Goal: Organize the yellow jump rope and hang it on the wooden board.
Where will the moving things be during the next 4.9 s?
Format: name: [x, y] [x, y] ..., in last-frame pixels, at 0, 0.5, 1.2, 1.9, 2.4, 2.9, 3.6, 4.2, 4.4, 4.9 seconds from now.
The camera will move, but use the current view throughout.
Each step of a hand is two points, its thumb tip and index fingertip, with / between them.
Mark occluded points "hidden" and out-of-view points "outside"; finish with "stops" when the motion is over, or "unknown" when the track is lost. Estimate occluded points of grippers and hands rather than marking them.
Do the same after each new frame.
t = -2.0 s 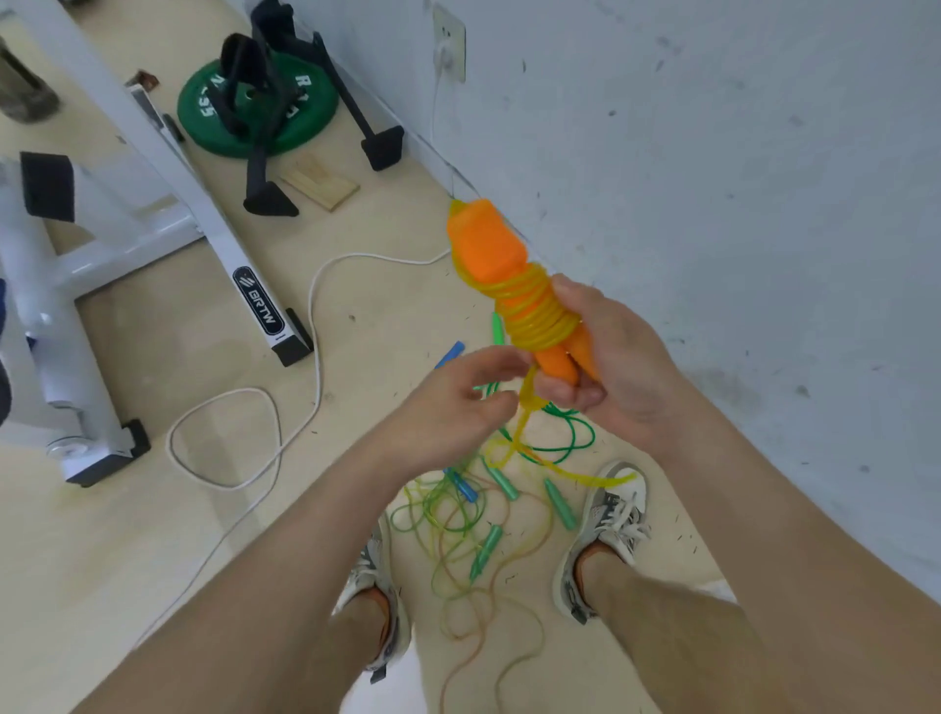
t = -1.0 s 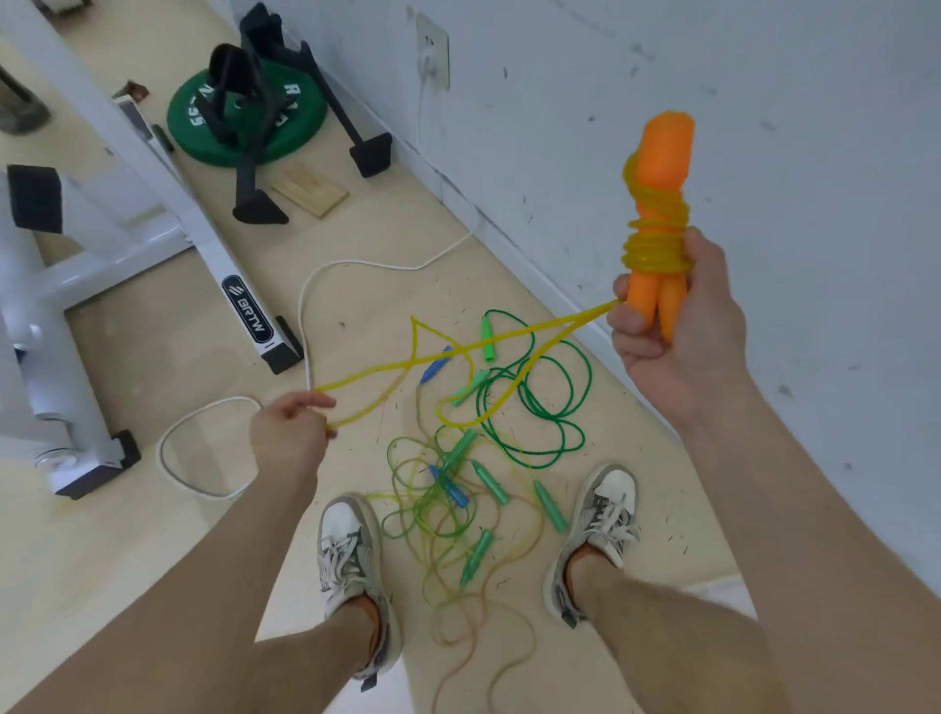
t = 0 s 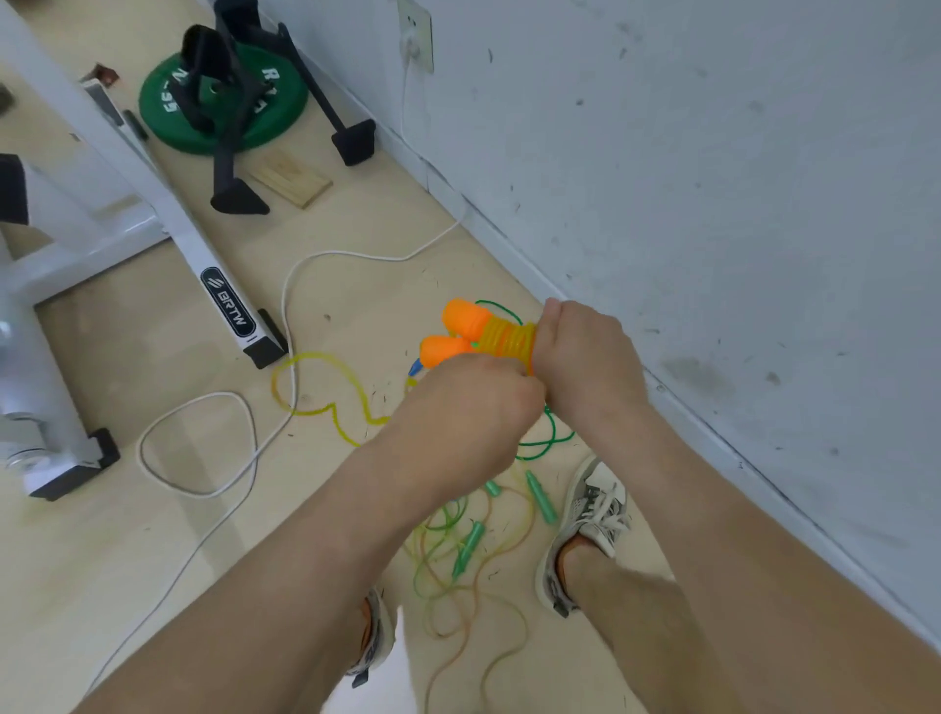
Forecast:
yellow jump rope with orange handles: [500, 342] [462, 453] [504, 399] [496, 372] [530, 353] [545, 331] [546, 380] [549, 358] [537, 365] [544, 376]
left hand: [488, 434]/[493, 431] [496, 429]/[481, 408] [502, 380]/[486, 375] [507, 360]/[490, 389] [519, 375]/[495, 331] [513, 328]/[516, 416] [496, 363]/[483, 390] [564, 430]/[563, 419] [573, 404]/[534, 412] [528, 371]/[487, 386]
right hand: [563, 299]/[554, 338] [432, 371]/[496, 428] [492, 348]/[545, 387] [508, 281]/[524, 301] [508, 303]/[495, 321] [548, 260]/[504, 290] [550, 250]/[542, 288] [635, 249]/[593, 286] [582, 250]/[551, 299] [570, 260]/[559, 291]

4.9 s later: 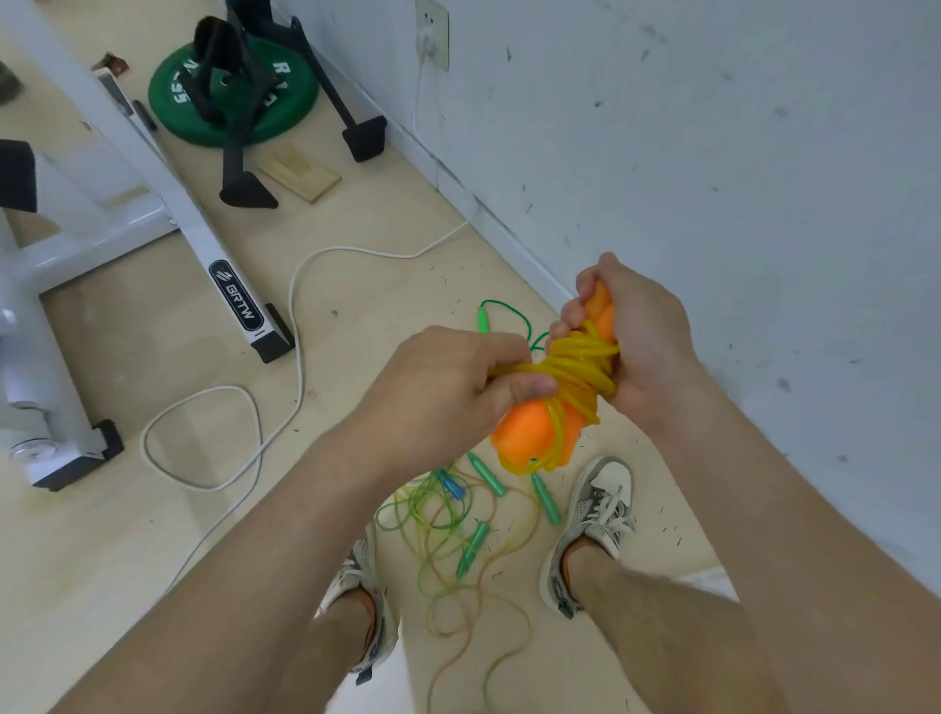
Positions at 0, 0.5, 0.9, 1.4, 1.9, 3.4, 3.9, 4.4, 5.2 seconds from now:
yellow jump rope with orange handles: [568, 377] [516, 368] [548, 362] [566, 378] [563, 376] [543, 372] [554, 349] [590, 320] [601, 318]
left hand: [556, 371]/[510, 385] [493, 309]/[486, 356] [473, 320]/[502, 322] [513, 370]/[503, 373] [508, 346]/[482, 384] [572, 416]/[551, 394] [568, 377]/[528, 331] [559, 405]/[571, 343] [593, 397]/[602, 382]
right hand: [594, 261]/[583, 292] [503, 294]/[512, 296] [516, 301]/[545, 285] [509, 337]/[546, 298] [509, 319]/[551, 301] [519, 301]/[556, 305] [566, 271]/[592, 282] [605, 243]/[619, 263] [597, 236]/[617, 265]

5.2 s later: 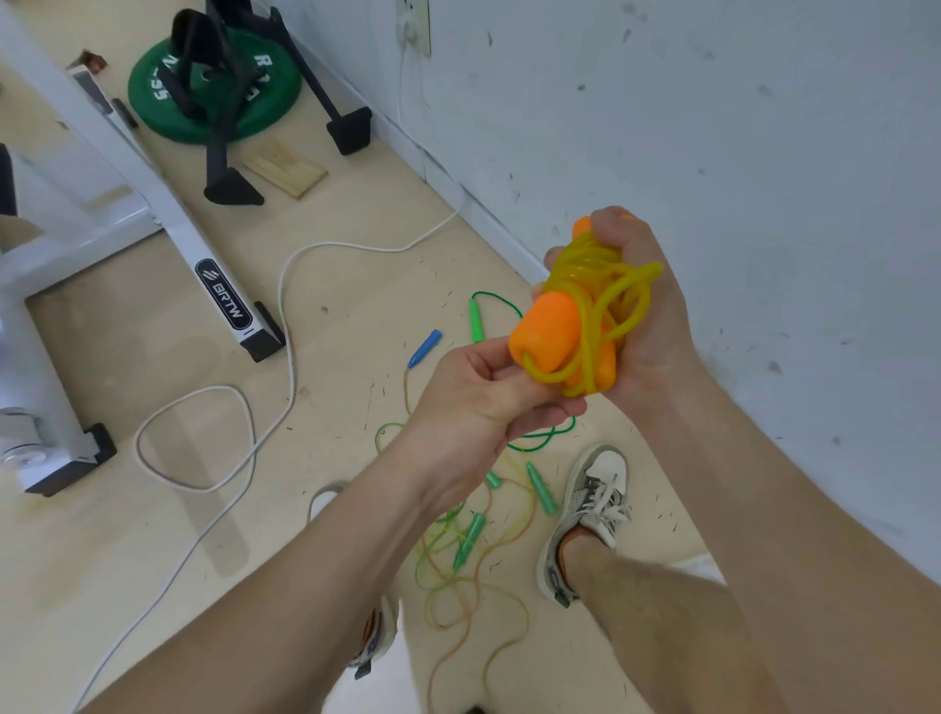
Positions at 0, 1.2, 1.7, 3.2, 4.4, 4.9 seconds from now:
yellow jump rope with orange handles: [581, 306] [510, 383] [470, 352] [538, 325] hidden hidden
left hand: [574, 387]/[583, 371] [433, 348]/[454, 358] [442, 336]/[421, 326] [534, 333]/[504, 337] unknown
right hand: [574, 222]/[596, 251] [465, 382]/[444, 309] [464, 372]/[465, 323] [528, 284]/[516, 260] unknown

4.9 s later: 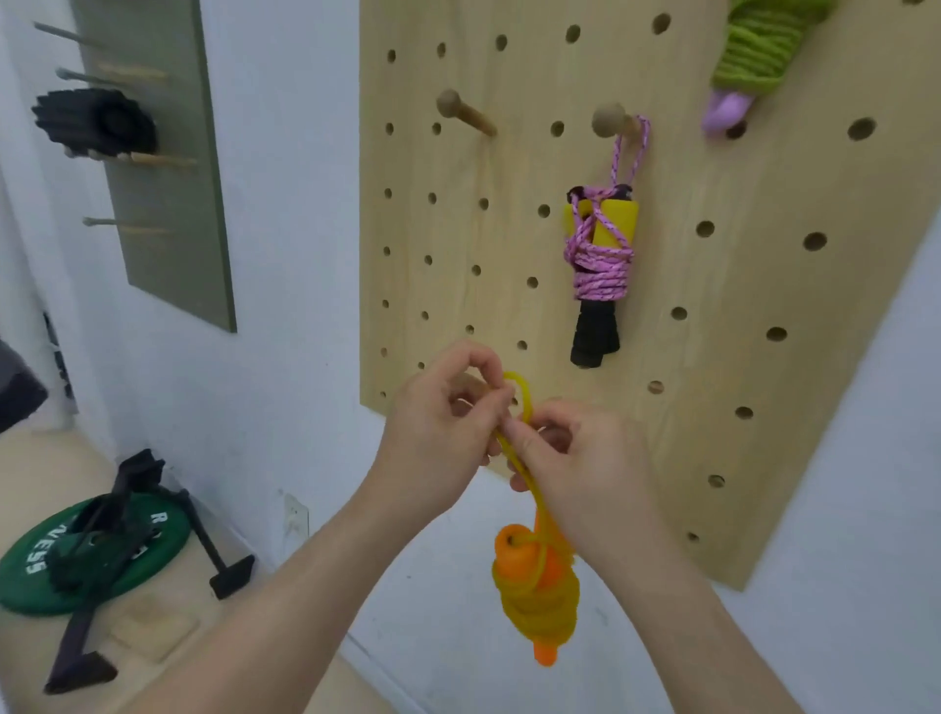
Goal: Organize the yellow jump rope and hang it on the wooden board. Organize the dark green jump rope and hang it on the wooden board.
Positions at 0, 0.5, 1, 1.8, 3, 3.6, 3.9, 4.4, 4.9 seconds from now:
yellow jump rope with orange handles: [537, 586] [531, 71] outside outside outside hidden hidden hidden hidden
left hand: [505, 388]/[501, 388] outside outside outside outside [264, 627]/[297, 615] outside outside outside
right hand: [504, 414]/[509, 450] outside outside outside outside [348, 592]/[344, 601] outside outside outside

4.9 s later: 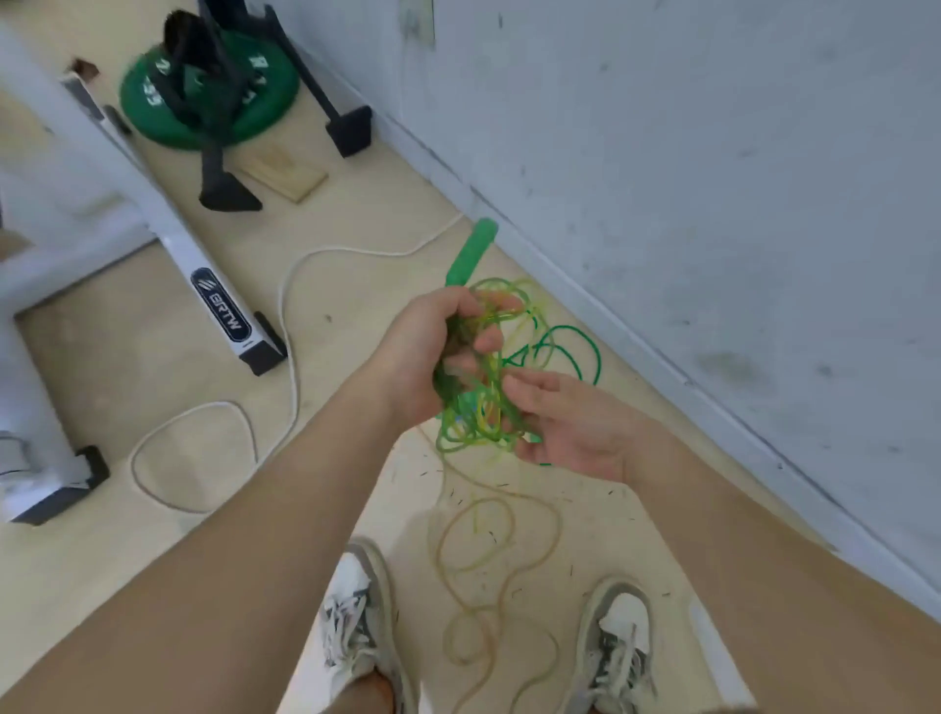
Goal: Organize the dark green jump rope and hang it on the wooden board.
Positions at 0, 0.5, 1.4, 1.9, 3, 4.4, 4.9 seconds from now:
tangle of green and yellow-green jump ropes: [478, 375] [476, 355] [434, 307] [435, 382] [456, 289] [494, 316] [521, 343]
left hand: [481, 318]/[518, 316] [444, 345]/[432, 354] [412, 216]/[428, 220] [388, 228]/[376, 213] [403, 256]/[402, 295] [450, 352]/[462, 286] [499, 398]/[482, 416]
right hand: [494, 377]/[471, 383] [570, 278]/[550, 293] [555, 316]/[579, 233] [471, 308]/[462, 336] [648, 198]/[584, 237] [580, 194]/[537, 240] [713, 155]/[679, 160]

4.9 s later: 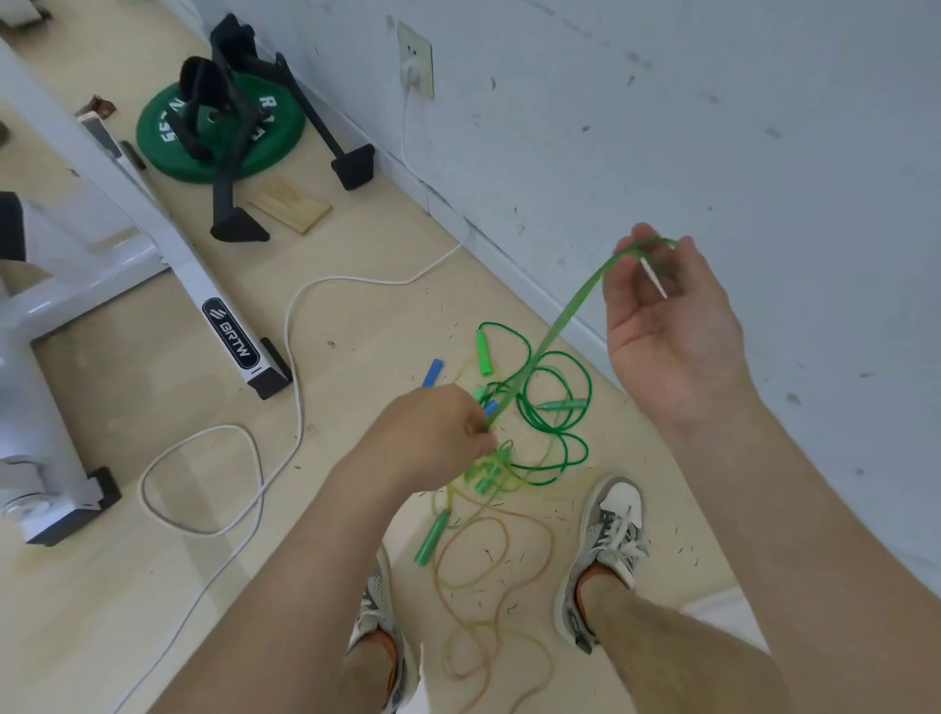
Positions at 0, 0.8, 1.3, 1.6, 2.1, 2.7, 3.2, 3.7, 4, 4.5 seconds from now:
tangle of green and yellow-green jump ropes: [507, 397] [485, 337] [470, 408] [499, 395] [468, 409] [532, 427] [505, 384] [489, 371] [459, 319] [500, 387]
left hand: [492, 433]/[476, 448] [305, 276]/[347, 288] [401, 264]/[434, 290] [318, 243]/[353, 269] [304, 233]/[336, 245] [542, 450]/[536, 482] [508, 361]/[535, 409] [353, 337]/[381, 348] [208, 325]/[242, 313] [509, 413]/[510, 339]
right hand: [670, 232]/[639, 240] [580, 314]/[558, 341] [458, 385]/[445, 397] [553, 385]/[550, 398] [473, 429]/[489, 452] [678, 234]/[659, 255] [625, 274]/[610, 285] [646, 278]/[630, 285] [672, 277]/[649, 285] [541, 270]/[522, 295]

